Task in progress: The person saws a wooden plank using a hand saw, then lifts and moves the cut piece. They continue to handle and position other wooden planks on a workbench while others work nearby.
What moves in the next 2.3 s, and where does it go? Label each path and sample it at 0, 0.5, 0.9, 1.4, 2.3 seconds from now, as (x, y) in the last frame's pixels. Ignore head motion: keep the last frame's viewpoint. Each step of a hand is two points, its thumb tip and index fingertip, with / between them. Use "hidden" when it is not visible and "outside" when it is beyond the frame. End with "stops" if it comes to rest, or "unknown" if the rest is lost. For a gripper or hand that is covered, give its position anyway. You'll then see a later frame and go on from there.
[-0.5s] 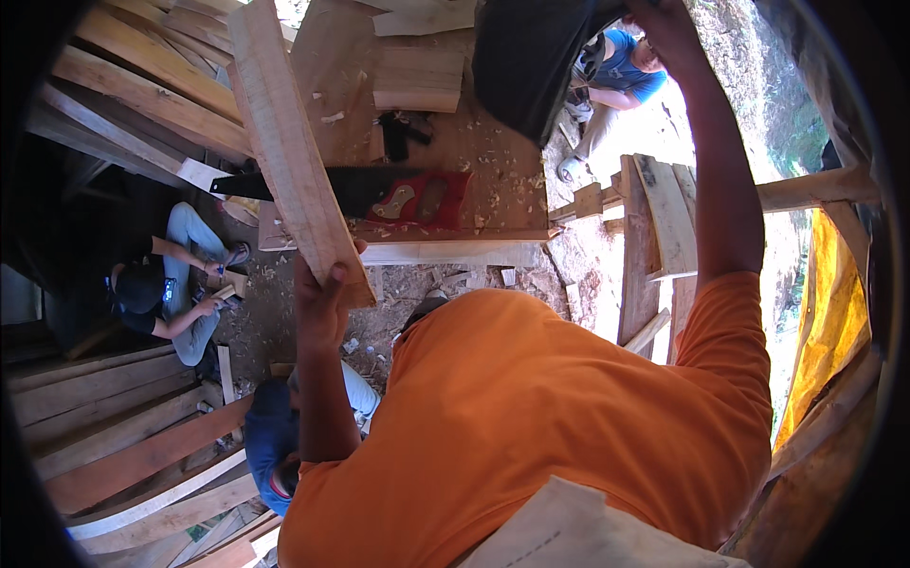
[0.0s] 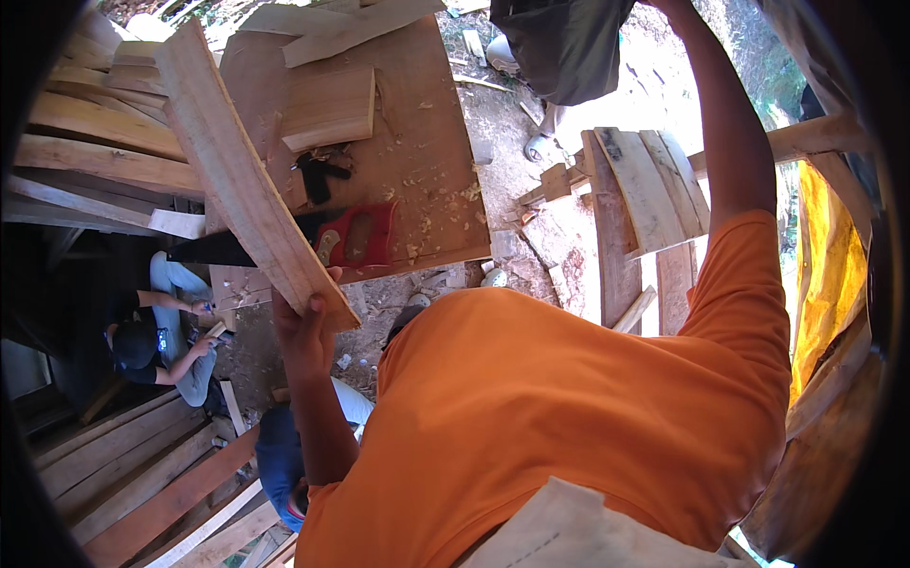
dark cloth: (563, 45) (559, 80) (511, 45) (463, 35) (463, 35)
light wooden plank: (242, 185) (333, 161) (408, 147) (601, 173) (625, 342)
brown wooden plank: hidden (302, 154) (378, 154) (563, 167) (606, 288)
left hand: (317, 298)/(293, 259) (406, 281)/(368, 255) (470, 249)/(430, 231) (551, 233)/(537, 206) (584, 309)/(583, 303)
right hand: outside (579, 64)/(573, 58) (540, 71)/(531, 71) (589, 195)/(582, 179) (613, 349)/(631, 346)

